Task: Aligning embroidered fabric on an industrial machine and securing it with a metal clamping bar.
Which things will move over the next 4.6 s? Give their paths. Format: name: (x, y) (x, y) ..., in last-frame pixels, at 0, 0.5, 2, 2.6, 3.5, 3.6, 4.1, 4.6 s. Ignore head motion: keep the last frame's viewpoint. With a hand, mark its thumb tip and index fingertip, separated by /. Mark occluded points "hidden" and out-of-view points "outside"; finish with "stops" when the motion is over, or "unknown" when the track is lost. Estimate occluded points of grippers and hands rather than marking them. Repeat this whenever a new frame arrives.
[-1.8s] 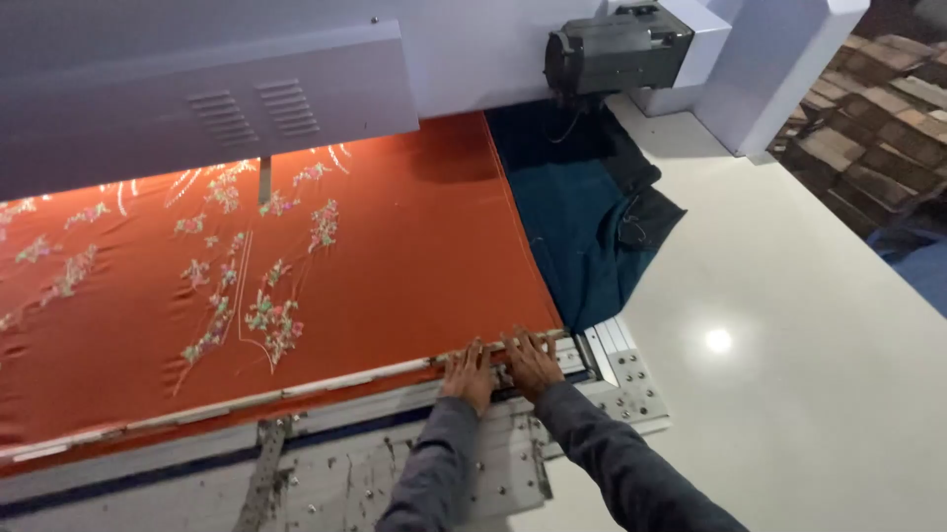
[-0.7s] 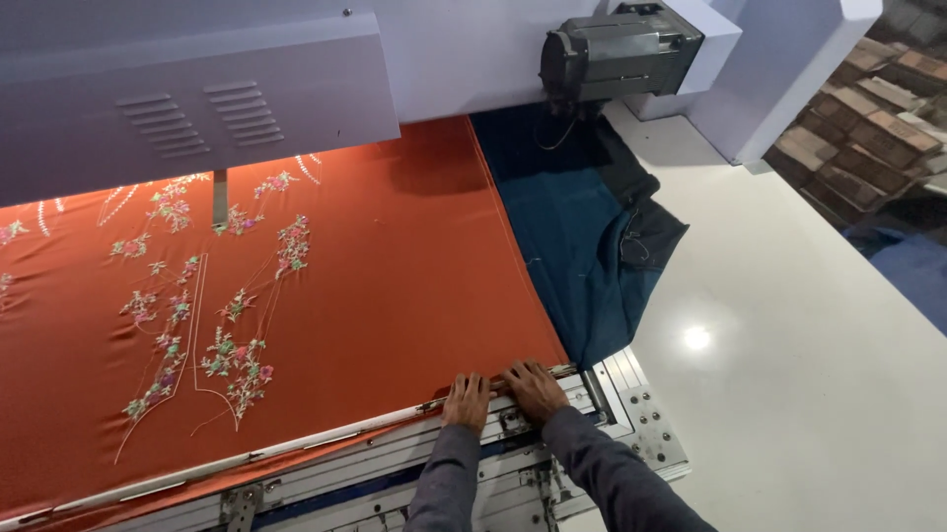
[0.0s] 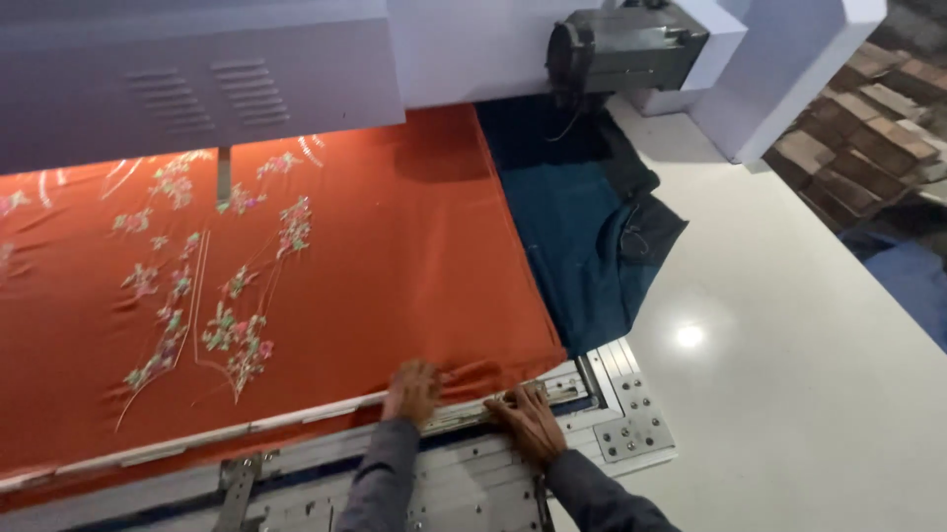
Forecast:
worn beige clamping bar: (496, 409) (508, 426) stops
white clamping bar: (348, 405) (348, 405) (346, 398) (292, 466) (338, 474) (335, 474) (363, 466) (363, 466)
left hand: (437, 381)/(437, 371) (359, 401)/(353, 389) (343, 399)/(343, 392) (266, 422)/(263, 417) (222, 468)/(232, 434) (219, 475)/(230, 441) (186, 509)/(189, 478) outside/(150, 512)
right hand: (495, 418)/(485, 401) (429, 431)/(432, 412) (373, 388)/(375, 382) (330, 465)/(328, 447) (349, 486)/(342, 454) (323, 492)/(310, 465) outside/(195, 504) outside

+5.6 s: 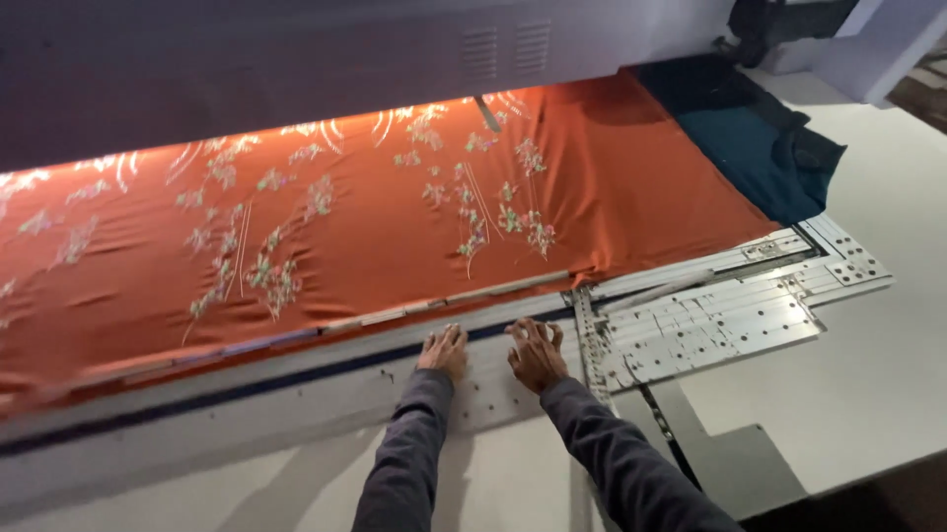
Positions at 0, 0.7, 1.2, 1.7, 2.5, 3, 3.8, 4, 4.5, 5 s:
cream clamping bar: (511, 287) (511, 287) (508, 293) (504, 297) (491, 315) (506, 329) stops
stained beige clamping bar: (385, 315) (385, 315) (385, 315) (385, 315) (385, 315) (385, 315) (381, 322) (378, 325) (374, 319) (360, 318)
left hand: (465, 355)/(466, 332) (479, 325)/(476, 305) (502, 302)/(490, 297) (482, 303)/(484, 298) (467, 286)/(457, 288) (410, 325)/(394, 305) (375, 335)/(372, 327) (368, 335)/(366, 327) (356, 326)/(362, 325) (346, 313)/(339, 317)
right hand: (511, 350)/(509, 334) (502, 309)/(502, 304) (508, 296)/(512, 290) (503, 299)/(506, 288) (500, 322)/(500, 307) (437, 323)/(443, 295) (376, 324)/(379, 317) (376, 329)/(381, 319) (382, 315)/(381, 313) (345, 325)/(338, 309)

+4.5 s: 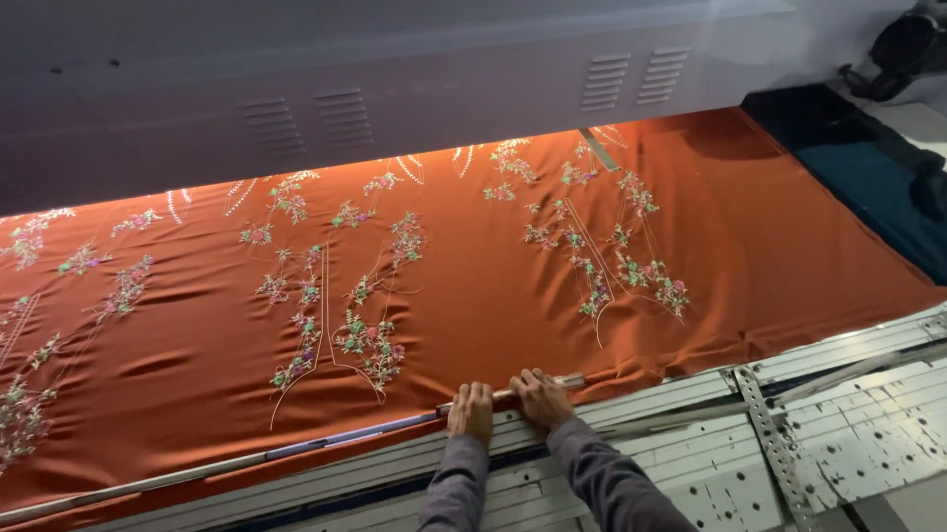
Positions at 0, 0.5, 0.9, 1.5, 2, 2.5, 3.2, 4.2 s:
stained beige clamping bar: (511, 395) (520, 408) (519, 465) (531, 467) stops
purple clamping bar: (355, 434) (355, 434) (355, 434) (379, 421) (386, 426) (380, 422) (361, 523) (372, 521)
tan clamping bar: (178, 476) (178, 476) (178, 476) (178, 476) (178, 476) (178, 476) (178, 476) (217, 461)
left hand: (484, 399)/(489, 398) (493, 396)/(480, 398) (443, 438)/(427, 417) (363, 461)/(345, 429) (365, 434)/(364, 428) (357, 419)/(356, 419) (281, 476)/(270, 466) (207, 481)/(202, 465)
right hand: (519, 389)/(516, 386) (503, 417)/(495, 398) (510, 479)/(508, 460) (370, 453)/(378, 429) (366, 434)/(380, 422) (368, 412)/(377, 411) outside/(340, 517) (174, 484)/(201, 469)

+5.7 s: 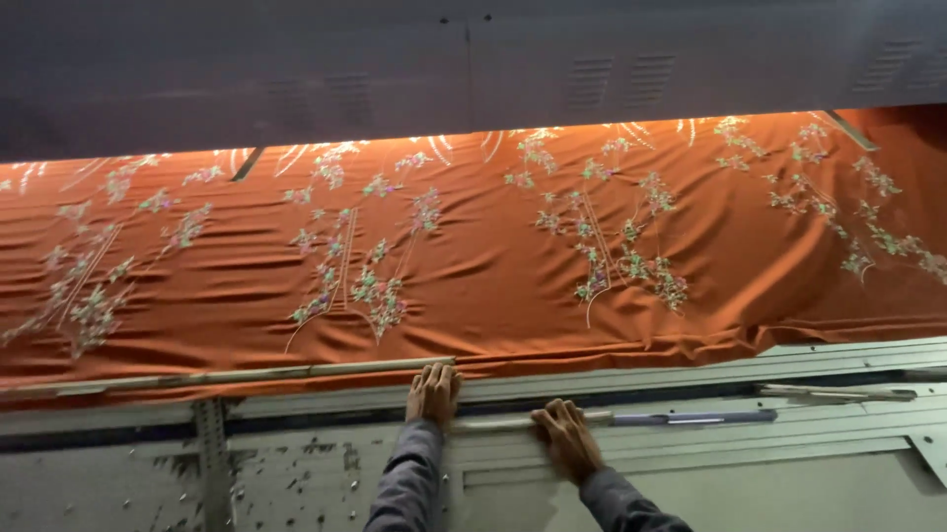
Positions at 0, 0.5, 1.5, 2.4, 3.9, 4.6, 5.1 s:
off-white clamping bar: (380, 365) (380, 365) (386, 362) (395, 357) (344, 433) (367, 433) (367, 433)
left hand: (460, 376)/(455, 374) (379, 387)/(376, 380) (402, 370)/(392, 367) (407, 359)/(403, 349) (354, 430)/(355, 405) (280, 480)/(279, 450) (220, 471)/(222, 444)
right hand: (534, 426)/(531, 419) (517, 435)/(522, 429) (406, 369)/(417, 373) (421, 357)/(424, 381) (345, 433)/(345, 432) (332, 474)/(324, 450) (230, 469)/(241, 443)

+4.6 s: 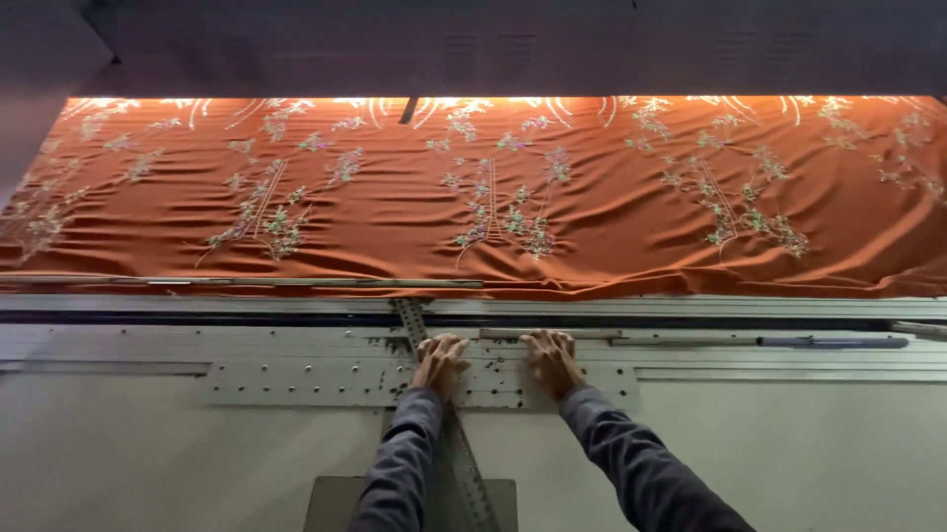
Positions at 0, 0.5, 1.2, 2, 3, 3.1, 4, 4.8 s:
left hand: (471, 364)/(469, 339) (425, 350)/(425, 330) (415, 311)/(418, 294) (426, 296)/(425, 289) (420, 297)/(428, 293) (424, 297)/(430, 294) (423, 296)/(423, 287) (414, 292)/(411, 278)
right hand: (525, 357)/(519, 337) (454, 339)/(459, 321) (419, 297)/(431, 285) (424, 294)/(422, 286) (436, 281)/(432, 299) (438, 285)/(431, 302) (421, 266)/(427, 275) (417, 293)/(425, 283)

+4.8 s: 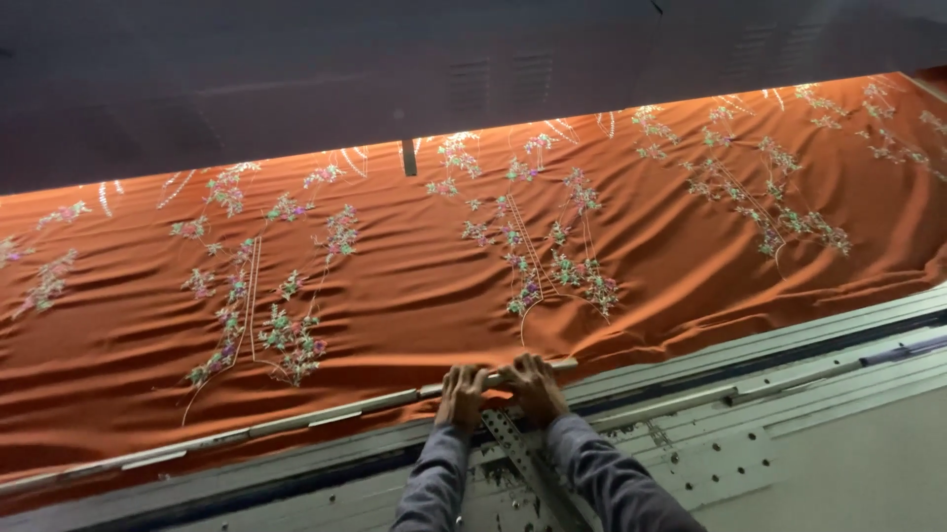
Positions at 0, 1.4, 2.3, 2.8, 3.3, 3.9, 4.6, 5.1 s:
beige metal clamping bar: (500, 378) (570, 417) stops
pale metal clamping bar: (333, 414) (333, 414) (341, 408) (344, 407) (331, 411) (330, 490) (311, 498) (311, 498)
left hand: (494, 392)/(489, 378) (376, 432)/(370, 408) (353, 408)/(350, 399) (351, 406)/(352, 403) (329, 402)/(336, 401) (335, 451)/(327, 438) (259, 488)/(255, 467) (207, 466)/(205, 445)
right hand: (499, 395)/(505, 379) (421, 417)/(414, 399) (361, 409)/(372, 393) (375, 406)/(376, 396) (364, 395)/(367, 390) (370, 476)/(363, 465) (294, 496)/(300, 468) (204, 470)/(220, 448)

